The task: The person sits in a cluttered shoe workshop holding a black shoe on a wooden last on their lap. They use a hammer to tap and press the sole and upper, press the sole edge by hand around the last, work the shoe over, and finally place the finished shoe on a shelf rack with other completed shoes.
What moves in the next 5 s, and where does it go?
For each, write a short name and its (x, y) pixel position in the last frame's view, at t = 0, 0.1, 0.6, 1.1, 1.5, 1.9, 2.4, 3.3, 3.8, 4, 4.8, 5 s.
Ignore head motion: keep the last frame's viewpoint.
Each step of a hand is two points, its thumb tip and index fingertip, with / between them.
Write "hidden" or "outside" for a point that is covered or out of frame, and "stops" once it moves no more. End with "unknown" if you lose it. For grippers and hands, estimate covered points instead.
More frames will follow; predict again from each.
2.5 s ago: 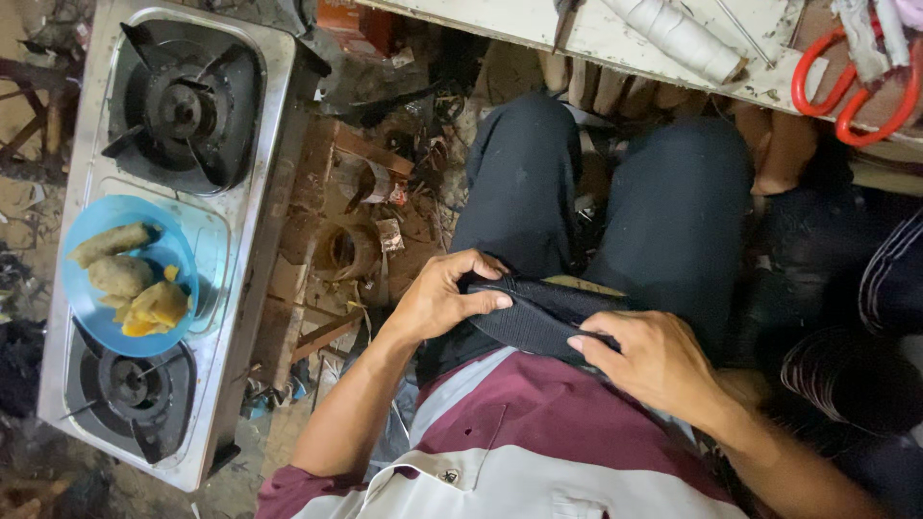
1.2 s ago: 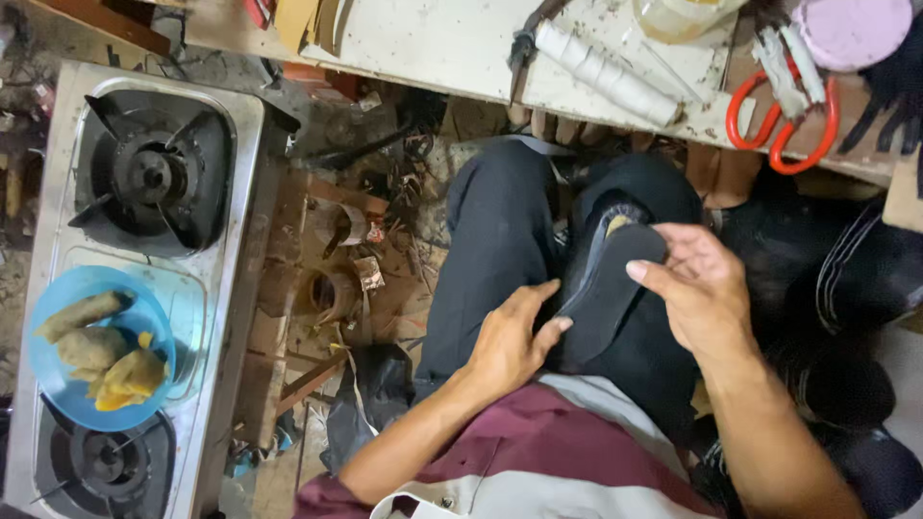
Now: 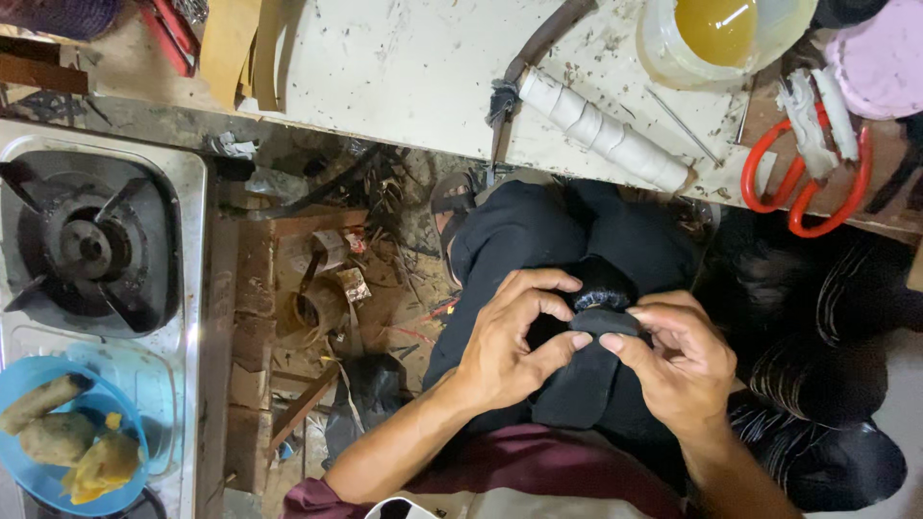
black shoe on a wooden last: (588, 346) (589, 341) (588, 343) (583, 390) (591, 428) (536, 437) (512, 425) (495, 426) (509, 432) (511, 430) (507, 422) (517, 429)
left hand: (583, 340)/(564, 315) (585, 335)/(565, 310) (579, 330)/(578, 255) (598, 400)/(595, 342) (596, 428)/(578, 393) (519, 459)/(516, 402) (493, 450)/(488, 413) (476, 455)/(464, 415) (473, 447)/(463, 412) (476, 445)/(465, 410) (499, 448)/(473, 418) (489, 468)/(474, 422)
right hand: (610, 336)/(632, 314) (612, 333)/(634, 311) (615, 323)/(630, 300) (606, 385)/(628, 365) (607, 411)/(637, 393) (538, 455)/(542, 432) (524, 449)/(532, 428) (508, 456)/(511, 458) (557, 447)/(562, 419) (550, 458)/(555, 429) (538, 434)/(560, 433) (546, 438)/(565, 408)

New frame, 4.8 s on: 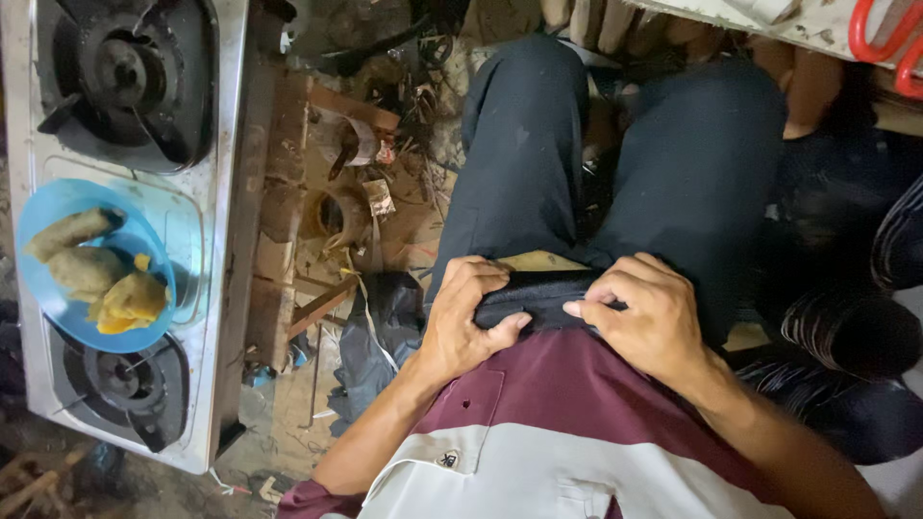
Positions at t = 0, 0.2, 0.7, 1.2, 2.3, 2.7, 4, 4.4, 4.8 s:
black shoe on a wooden last: (539, 293) (550, 298) (589, 302) (594, 305) (615, 318) (610, 317) (604, 235) (619, 261) (566, 299)
left hand: (527, 320)/(505, 283) (517, 333)/(506, 286) (589, 330)/(602, 260) (592, 323)/(601, 259) (607, 332)/(630, 287) (593, 343)/(620, 303) (566, 189)/(593, 148) (570, 189)/(575, 143) (498, 258)/(481, 228)
right hand: (571, 307)/(596, 305) (579, 313)/(604, 281) (605, 326)/(621, 306) (601, 309)/(619, 308) (621, 328)/(641, 322) (609, 339)/(639, 322) (662, 317)/(627, 228) (662, 314)/(618, 240) (630, 301)/(617, 264)

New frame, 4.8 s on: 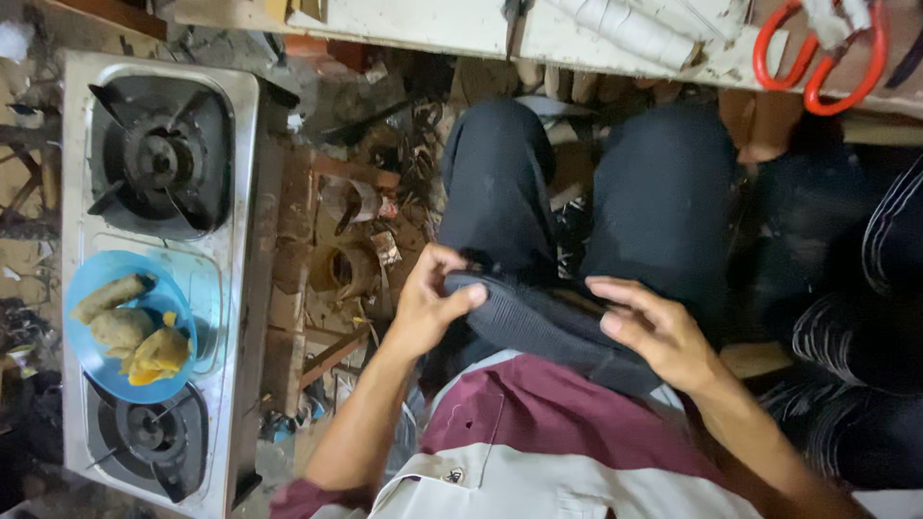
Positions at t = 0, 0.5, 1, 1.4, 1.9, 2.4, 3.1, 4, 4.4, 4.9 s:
black shoe on a wooden last: (551, 324) (542, 337) (546, 343) (546, 352) (536, 339) (521, 334) (571, 352) (611, 309) (606, 315) (545, 274)
hammer with white wrapped handle: (613, 19) (613, 19) (613, 19) (613, 19) (613, 19) (613, 19) (613, 19) (613, 19) (613, 19) outside
left hand: (483, 291)/(467, 264) (465, 350)/(468, 313) (459, 381)/(468, 355) (461, 402)/(468, 380) (458, 369)/(469, 338) (502, 366)/(499, 328) (566, 423)/(556, 371) (579, 256)/(506, 139) (518, 241)/(537, 147) (502, 158)/(550, 141)
right hand: (612, 322)/(598, 287) (602, 371)/(609, 312) (607, 386)/(611, 311) (601, 393)/(605, 328) (580, 373)/(589, 308) (537, 366)/(541, 333) (573, 398)/(605, 378) (643, 333)/(637, 263) (649, 324)/(612, 274) (592, 28)/outside

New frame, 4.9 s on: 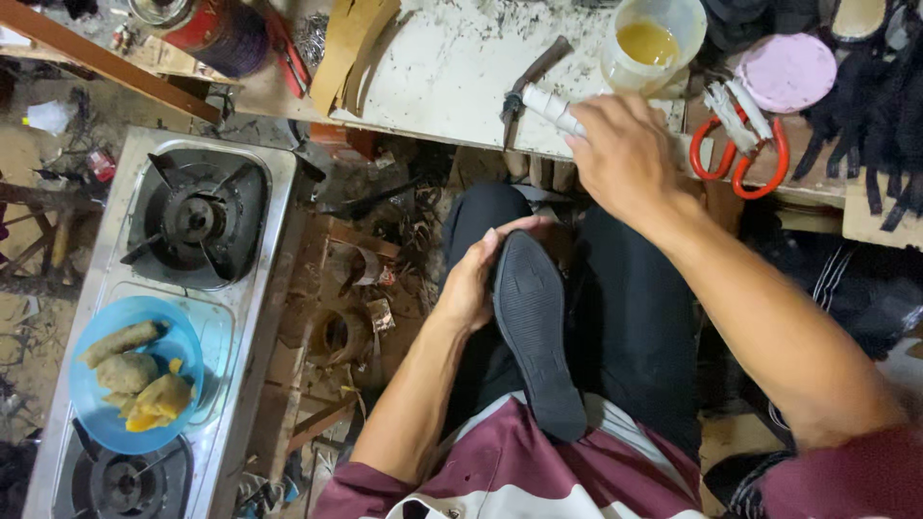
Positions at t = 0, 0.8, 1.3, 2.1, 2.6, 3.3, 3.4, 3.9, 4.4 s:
black shoe on a wooden last: (537, 329) (578, 332) (574, 328) (571, 311) (612, 390) (652, 388) (647, 362) (573, 291) (571, 294)
hammer with white wrapped handle: (565, 114) (683, 328) (674, 316) (666, 280) (755, 395) (820, 418) (802, 426) (647, 435) (647, 401)
left hand: (501, 231)/(539, 220) (584, 240)/(582, 247) (602, 245)/(588, 252) (617, 288)/(603, 235) (626, 423)/(636, 351) (634, 501)/(661, 438) (597, 385)/(630, 366) (555, 306)/(582, 311) (555, 311)/(563, 291)
right hand: (569, 141)/(571, 108) (649, 316)/(641, 295) (644, 310)/(640, 321) (654, 265)/(642, 283) (697, 399)/(679, 363) (743, 386)/(759, 332) (723, 407)/(760, 353) (607, 418)/(615, 386) (609, 383)/(613, 361)

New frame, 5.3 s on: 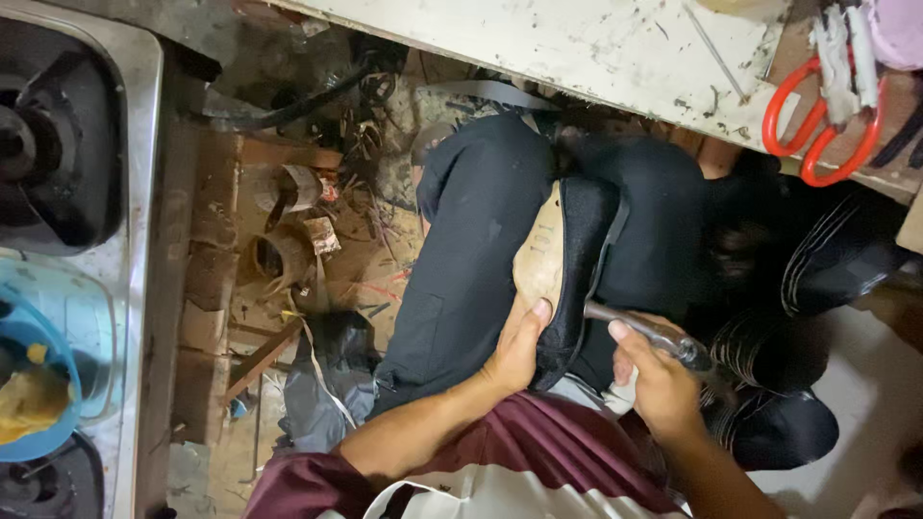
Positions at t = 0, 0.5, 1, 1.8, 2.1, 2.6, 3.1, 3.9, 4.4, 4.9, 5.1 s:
black shoe on a wooden last: (568, 277) (571, 280) (567, 299) (579, 296) (580, 297) (572, 302) (570, 313) (572, 308) (576, 306) (576, 414) (569, 446)
hammer with white wrapped handle: (656, 346) (673, 323) (680, 365) (692, 334) (692, 343) (685, 326) (693, 340) (724, 295) (724, 277) (728, 448) (720, 496)
left hand: (541, 303)/(550, 264) (540, 308)/(552, 267) (575, 243)/(567, 213) (589, 250)/(581, 218) (587, 253)/(580, 211) (603, 230)/(587, 222) (594, 238)/(585, 235) (608, 242)/(592, 236) (610, 252)/(593, 223) (576, 465)/(591, 397) (570, 492)/(580, 435)
right hand: (618, 329)/(610, 333) (653, 296)/(653, 306) (646, 350)/(632, 333) (630, 313)/(627, 297) (635, 340)/(631, 315) (632, 317)/(628, 297) (646, 326)/(638, 305) (658, 291)/(650, 280) (665, 268)/(652, 256) (665, 438)/(647, 388) (648, 475)/(646, 433)

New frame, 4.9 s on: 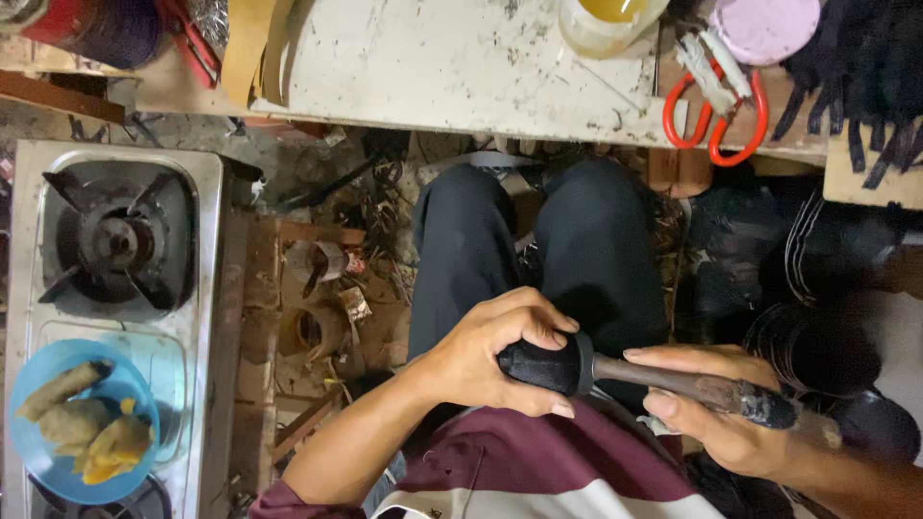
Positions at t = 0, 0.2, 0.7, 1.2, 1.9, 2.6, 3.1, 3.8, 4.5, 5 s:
black shoe on a wooden last: (548, 366) (550, 399) (551, 407) (515, 340) (541, 308) (547, 306) (543, 310) (539, 300) (529, 263) (539, 223)
hammer with white wrapped handle: (714, 395) (710, 437) (683, 407) (583, 417) (648, 345) (648, 367) (665, 397) (643, 428) (636, 381) (764, 395)
left hand: (560, 416)/(555, 346) (562, 446)/(553, 383) (560, 462)/(558, 401) (481, 339)/(527, 325) (536, 330)/(541, 304) (542, 332)/(543, 308) (531, 328)/(539, 305) (527, 318)/(539, 300) (480, 334)/(473, 258) (471, 227)/(473, 204)
right hand: (654, 398)/(631, 356) (643, 434)/(630, 390) (633, 452)/(638, 342) (548, 433)/(551, 380) (602, 345)/(597, 329) (594, 360)/(588, 337) (606, 398)/(596, 377) (597, 408)/(591, 374) (603, 380)/(608, 339) (595, 332)/(603, 325)

